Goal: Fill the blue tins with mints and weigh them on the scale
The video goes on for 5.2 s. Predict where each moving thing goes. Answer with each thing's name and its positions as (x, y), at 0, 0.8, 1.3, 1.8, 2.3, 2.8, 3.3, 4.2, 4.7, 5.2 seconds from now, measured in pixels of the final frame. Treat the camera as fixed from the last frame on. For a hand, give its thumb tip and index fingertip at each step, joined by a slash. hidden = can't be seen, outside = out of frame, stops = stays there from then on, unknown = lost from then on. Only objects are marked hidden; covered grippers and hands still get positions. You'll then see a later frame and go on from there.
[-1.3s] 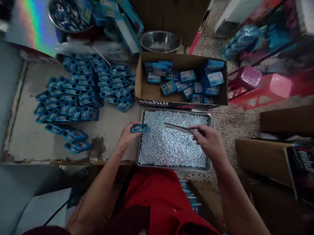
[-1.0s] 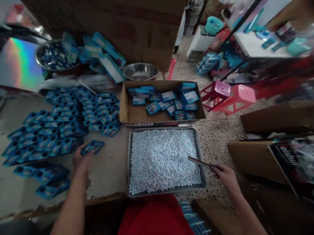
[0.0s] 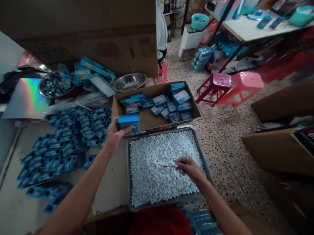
long narrow metal scoop: (168, 164) (158, 166) (169, 162) (167, 160) (193, 169) (171, 164) (165, 163) (174, 165) (168, 166) (160, 166)
blue mint tin: (129, 123) (140, 156) (144, 160) (154, 163) (147, 163) (146, 165) (145, 169) (138, 169) (142, 171) (139, 174)
left hand: (132, 127)/(127, 122) (139, 158)/(138, 155) (145, 167)/(141, 156) (156, 168)/(157, 160) (146, 167)/(145, 161) (145, 168)/(144, 162) (146, 172)/(147, 165) (140, 175)/(135, 166) (146, 174)/(143, 165) (145, 175)/(142, 166)
right hand: (176, 164)/(174, 164) (166, 166)/(167, 165) (174, 161)/(175, 160) (173, 159)/(169, 161) (198, 168)/(198, 168) (181, 165)/(180, 163) (175, 161)/(174, 161) (178, 164)/(179, 163) (179, 167)/(179, 164) (170, 163)/(169, 163)

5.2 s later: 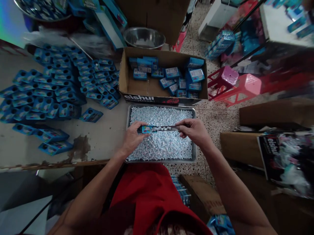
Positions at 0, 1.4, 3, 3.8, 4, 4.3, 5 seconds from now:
long narrow metal scoop: (166, 128) (174, 129) (173, 137) (166, 131) (170, 131) (172, 125) (170, 129)
blue mint tin: (147, 129) (139, 127) (92, 115) stops
blue mint tin: (172, 72) (172, 72) (172, 72) (161, 72) (149, 100) (143, 118) (149, 129)
left hand: (148, 133)/(148, 126) (143, 131)/(138, 123) unknown
right hand: (177, 127)/(175, 127) (181, 130)/(181, 129) (178, 138)/(176, 139) (175, 134)/(172, 135) (181, 132)/(178, 133) (184, 128)/(181, 128) (181, 130)/(180, 130)

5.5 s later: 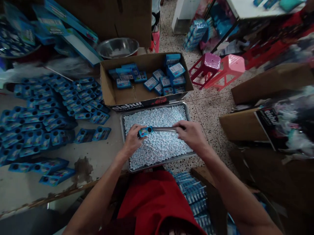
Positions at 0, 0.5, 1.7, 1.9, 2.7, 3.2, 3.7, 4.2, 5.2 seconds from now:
long narrow metal scoop: (165, 129) (167, 137) (159, 128) (162, 128) (170, 138) (166, 132) (160, 131) (174, 136) (146, 132)
blue mint tin: (145, 132) (138, 132) (143, 133) (144, 131) (140, 137) (142, 137) (142, 137) (144, 138) (133, 139)
left hand: (145, 136)/(146, 128) (142, 137)/(138, 129) (143, 137)/(145, 129) (146, 136)/(147, 128) (145, 141)/(140, 134) (145, 140)/(145, 133) (143, 140)/(145, 133) (145, 142)/(144, 136) (139, 142)/(136, 134)
right hand: (179, 128)/(174, 129) (170, 135)/(169, 136) (168, 125)/(165, 126) (172, 128)/(167, 128) (173, 134)/(173, 135) (176, 130)/(175, 130) (169, 128)/(167, 129) (180, 136)/(180, 136) (156, 130)/(151, 131)

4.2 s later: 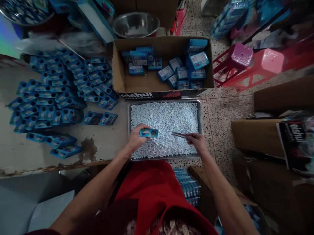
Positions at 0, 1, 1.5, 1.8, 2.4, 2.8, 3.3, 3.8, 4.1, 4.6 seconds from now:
long narrow metal scoop: (181, 135) (153, 128) (200, 132) (178, 127) (168, 130) (171, 131) (165, 126) (160, 124) (160, 124) (187, 138)
blue mint tin: (149, 133) (139, 131) (110, 134) (96, 136) stops
blue mint tin: (139, 59) (139, 59) (139, 59) (139, 59) (139, 54) (134, 98) (143, 124) (143, 125) (144, 121) (142, 122)
left hand: (150, 137)/(149, 129) (144, 135)/(142, 127) unknown
right hand: (187, 136)/(187, 136) (164, 127)/(158, 128) (208, 134)/(208, 134) (179, 125)/(179, 127) (178, 132)/(177, 133) (184, 133)/(181, 133) (176, 128)/(176, 128) (167, 126)/(162, 126) (165, 124)/(161, 124) (194, 139)/(194, 140)

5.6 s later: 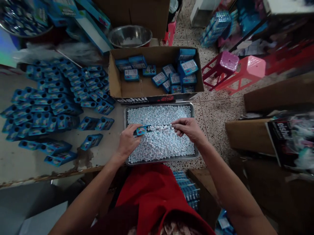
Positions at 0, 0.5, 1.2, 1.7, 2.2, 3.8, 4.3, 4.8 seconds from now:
long narrow metal scoop: (162, 127) (163, 128) (169, 135) (160, 130) (155, 131) (165, 128) (170, 129) (174, 136)
blue mint tin: (142, 131) (142, 130) (139, 133) (141, 134) (139, 132) (143, 131) (122, 132) (105, 133)
left hand: (140, 134)/(142, 127) (140, 133)/(140, 127) (141, 137)/(140, 131) (139, 138)/(141, 131) (137, 138)/(138, 130) (146, 135)/(145, 128) (121, 136)/(114, 132) (106, 126)/(99, 120)
right hand: (171, 126)/(171, 125) (177, 127)/(174, 127) (177, 135)/(176, 135) (170, 128)/(170, 127) (166, 130)/(162, 130) (175, 128)/(174, 127) (182, 132)/(181, 130) (175, 136)/(175, 138)

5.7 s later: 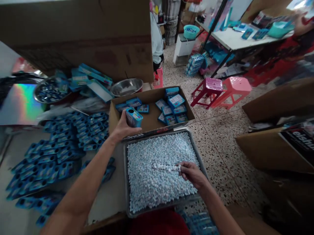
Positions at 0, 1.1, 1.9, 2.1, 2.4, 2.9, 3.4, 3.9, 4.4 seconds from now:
long narrow metal scoop: (168, 168) (165, 172) (180, 164) (169, 166) (167, 166) (163, 164) (157, 163) (183, 171) (169, 168)
blue mint tin: (134, 118) (146, 177) (134, 169) (136, 171) (140, 169) (144, 169) (142, 168) (137, 169) (141, 171)
left hand: (141, 129)/(132, 113) (147, 181)/(152, 169) (139, 174)/(137, 164) (141, 176)/(138, 166) (140, 175)/(143, 165) (143, 175)/(148, 164) (142, 172)/(146, 163) (141, 174)/(141, 164) (141, 176)/(143, 166)
right hand: (179, 168)/(177, 168) (174, 171)/(174, 169) (184, 165)/(185, 164) (169, 163)/(171, 163) (178, 167)/(178, 165) (172, 161)/(172, 160) (165, 160)/(165, 160) (187, 168)/(189, 168) (180, 168)/(180, 166)

